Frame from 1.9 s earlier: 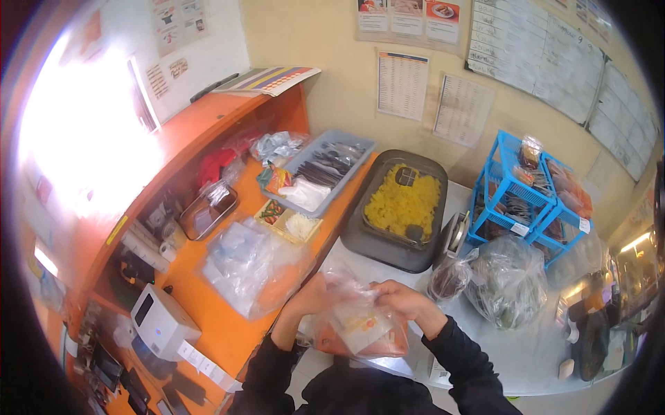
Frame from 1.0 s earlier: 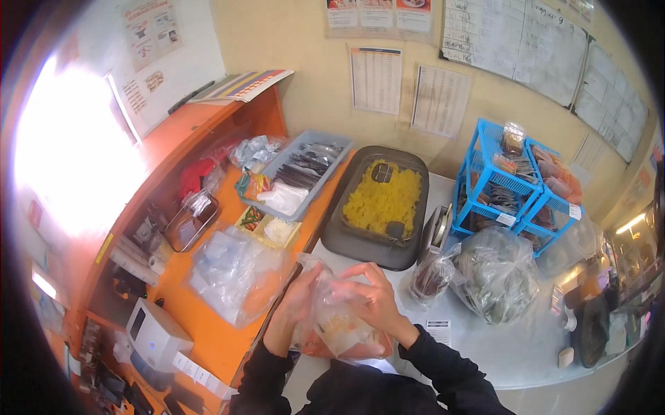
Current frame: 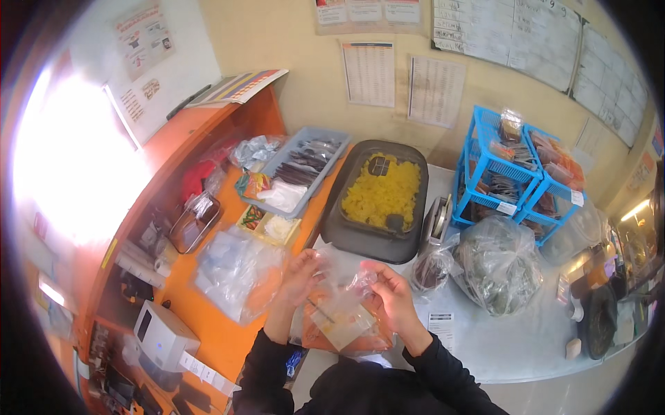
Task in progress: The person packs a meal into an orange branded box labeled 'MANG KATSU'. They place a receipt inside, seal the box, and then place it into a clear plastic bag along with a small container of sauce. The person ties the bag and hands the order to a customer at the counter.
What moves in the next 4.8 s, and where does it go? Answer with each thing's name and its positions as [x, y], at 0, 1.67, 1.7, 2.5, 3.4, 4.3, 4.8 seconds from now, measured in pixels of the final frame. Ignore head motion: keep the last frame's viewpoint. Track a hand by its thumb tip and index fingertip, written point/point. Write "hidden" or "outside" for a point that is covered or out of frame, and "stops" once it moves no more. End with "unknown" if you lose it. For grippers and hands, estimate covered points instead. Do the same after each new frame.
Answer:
orange meal box in clear plastic bag: [345, 320] [368, 293] [368, 292] [374, 294] [331, 297] [347, 305] [350, 312]
dark cup in clear plastic bag: [430, 270] [431, 271] [431, 270] [413, 267] hidden [372, 275] [374, 269]
thin white zip tie: hidden hidden hidden hidden hidden [338, 205] [382, 258]
left hand: [316, 258]/[315, 256] [420, 242]/[419, 243] [419, 240]/[418, 242] [399, 235]/[408, 241] [378, 289]/[385, 286] [352, 288]/[365, 280] [352, 284]/[360, 272]
right hand: [372, 283]/[364, 263] [444, 242]/[440, 233] [442, 243]/[438, 232] [418, 242]/[418, 227] [301, 219]/[302, 218] [355, 189]/[359, 175] [390, 259]/[400, 245]

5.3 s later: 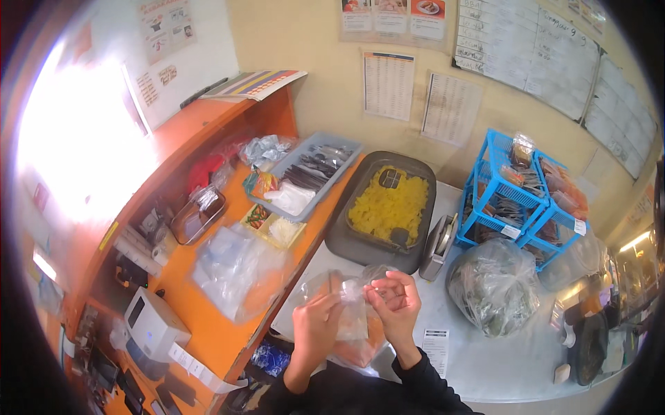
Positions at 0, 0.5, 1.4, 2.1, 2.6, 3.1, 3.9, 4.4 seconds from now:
thin white zip tie: [366, 289] [361, 294] [356, 292] [347, 288] [367, 287] [375, 260] stops
left hand: [342, 304]/[340, 301] [343, 301]/[340, 299] [357, 309]/[358, 295] [351, 302]/[348, 293] [345, 301]/[344, 301] [392, 335]/[388, 330] [419, 370]/[421, 338] [419, 369]/[420, 337]
right hand: [371, 293]/[386, 275] [374, 297]/[388, 282] [373, 305]/[393, 292] [357, 297]/[367, 290] [360, 295]/[366, 289] [379, 257]/[378, 243] [458, 207]/[462, 209] [442, 344]/[447, 328]

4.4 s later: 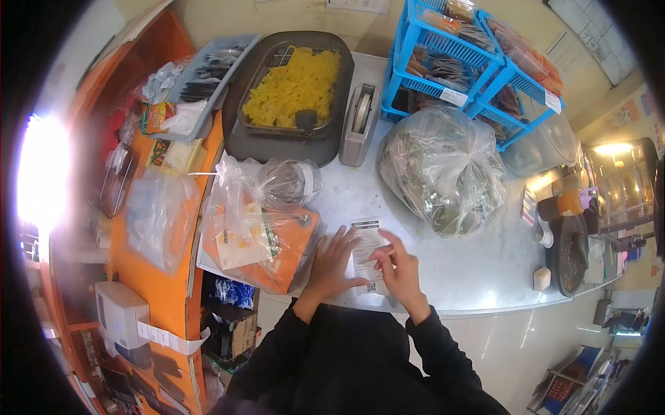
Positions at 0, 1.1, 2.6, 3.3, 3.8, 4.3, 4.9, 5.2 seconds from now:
dark cup in clear plastic bag: [288, 185] [288, 185] [308, 183] [301, 186] stops
printed paper receipt: [369, 256] [365, 261] [271, 264] [191, 270] [189, 268] [180, 272] [242, 259] [238, 256]
left hand: [366, 281]/[358, 240] [370, 252]/[364, 232] [306, 274]/[298, 251] [239, 273]/[221, 254] [237, 265]/[195, 234] [240, 272]/[200, 247] [300, 276]/[299, 259] [294, 277]/[288, 255]
right hand: [381, 251]/[384, 229] [355, 116]/[365, 85] [310, 181]/[306, 146] [361, 152]/[364, 156] [343, 154]/[349, 149] [194, 237]/[189, 222] [233, 222]/[215, 197] [212, 182]/[209, 151]

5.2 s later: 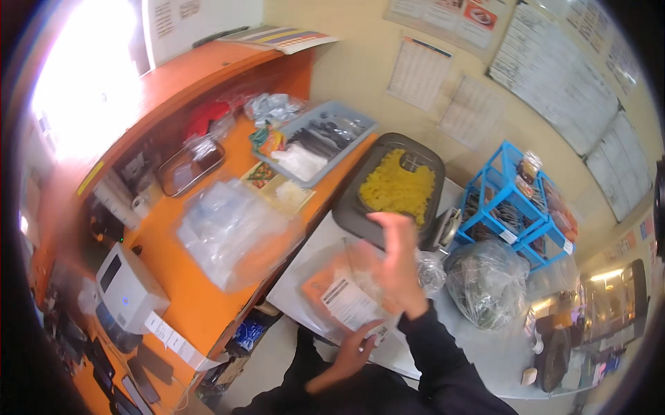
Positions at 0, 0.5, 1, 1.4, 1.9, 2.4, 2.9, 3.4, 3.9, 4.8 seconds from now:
printed paper receipt: [353, 307] [359, 307] [365, 307] [356, 303] [358, 304] [369, 304] stops
white strip of printed labels: [176, 342] [176, 342] [176, 342] [176, 342] [176, 342] [183, 338] [163, 333] [152, 328] [154, 326] [176, 327]
small white sticker label: hidden hidden hidden hidden hidden hidden [191, 342] [182, 338] [182, 342] [367, 344]
left hand: [376, 337]/[380, 318] [374, 339]/[375, 313] [379, 327]/[375, 308] [374, 324]/[370, 307] [378, 324]/[373, 306] [184, 344]/[174, 341] [177, 327]/[180, 321] [174, 327]/[179, 322] [178, 331]/[180, 331] [361, 318]/[382, 309]
right hand: [370, 244]/[381, 220] [447, 244]/[448, 244] [440, 264]/[444, 267] [387, 320]/[386, 318] [395, 325]/[413, 317] [218, 341]/[214, 331] [179, 331]/[174, 325] [178, 329]/[171, 321] [187, 347]/[181, 345] [370, 344]/[374, 340]

